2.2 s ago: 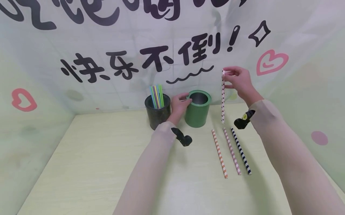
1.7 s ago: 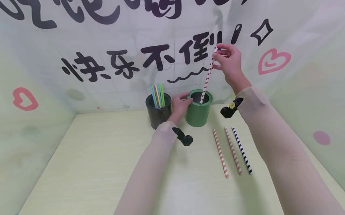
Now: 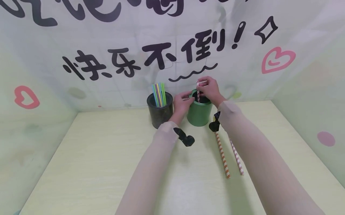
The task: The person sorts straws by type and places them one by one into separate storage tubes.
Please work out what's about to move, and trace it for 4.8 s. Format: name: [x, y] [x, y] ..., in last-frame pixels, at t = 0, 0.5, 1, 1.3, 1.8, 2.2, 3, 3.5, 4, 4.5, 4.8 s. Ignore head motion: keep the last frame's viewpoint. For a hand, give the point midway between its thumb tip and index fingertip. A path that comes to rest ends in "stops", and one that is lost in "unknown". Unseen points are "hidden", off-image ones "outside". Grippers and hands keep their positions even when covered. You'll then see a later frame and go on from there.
navy and white striped straw: [249, 156] [249, 156] [249, 156] [249, 156] [249, 156] [249, 156] [246, 152] [250, 152] [250, 147] [252, 128] [246, 117]
right hand: [192, 85] [193, 83] [199, 82] [208, 87] [225, 107] [232, 120] [230, 128] [231, 129] [233, 123] [232, 101] [224, 88]

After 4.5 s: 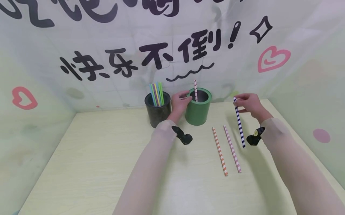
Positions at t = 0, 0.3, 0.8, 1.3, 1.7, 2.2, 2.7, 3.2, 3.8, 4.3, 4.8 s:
navy and white striped straw: [239, 122] [232, 111] [218, 94] [209, 76] [205, 73] [203, 85] [200, 92] stops
right hand: [229, 100] [221, 87] [209, 70] [203, 52] [201, 49] [197, 67] [194, 80] [194, 83] [195, 82] [207, 86] [215, 107]

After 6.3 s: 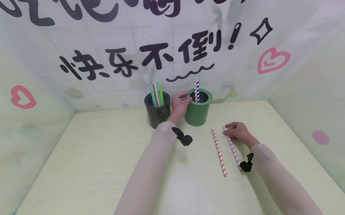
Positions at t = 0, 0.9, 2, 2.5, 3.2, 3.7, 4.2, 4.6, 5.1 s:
pink and white striped straw: [233, 149] [233, 144] [223, 95] [214, 74] [208, 85] [205, 91] [202, 92] stops
right hand: [219, 129] [222, 123] [218, 72] [212, 51] [205, 69] [200, 80] [197, 83] [196, 84] [202, 84]

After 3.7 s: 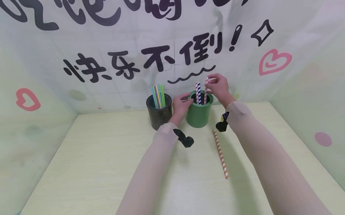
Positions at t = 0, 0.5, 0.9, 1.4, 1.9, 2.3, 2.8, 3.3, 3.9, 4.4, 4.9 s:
orange and white striped straw: [221, 154] [221, 154] [221, 154] [221, 154] [221, 154] [221, 154] [221, 154] [221, 154] [222, 153] [222, 146] [221, 130]
right hand: [202, 81] [198, 84] [197, 85] [203, 85] [210, 97] [212, 114] [210, 128] [209, 132] [210, 131] [212, 122] [212, 105]

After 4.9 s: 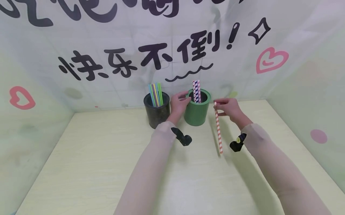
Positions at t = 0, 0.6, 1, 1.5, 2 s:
orange and white striped straw: [218, 128] [214, 108] [215, 87] [206, 72] hidden
right hand: [209, 104] [206, 84] [209, 62] [202, 47] unknown

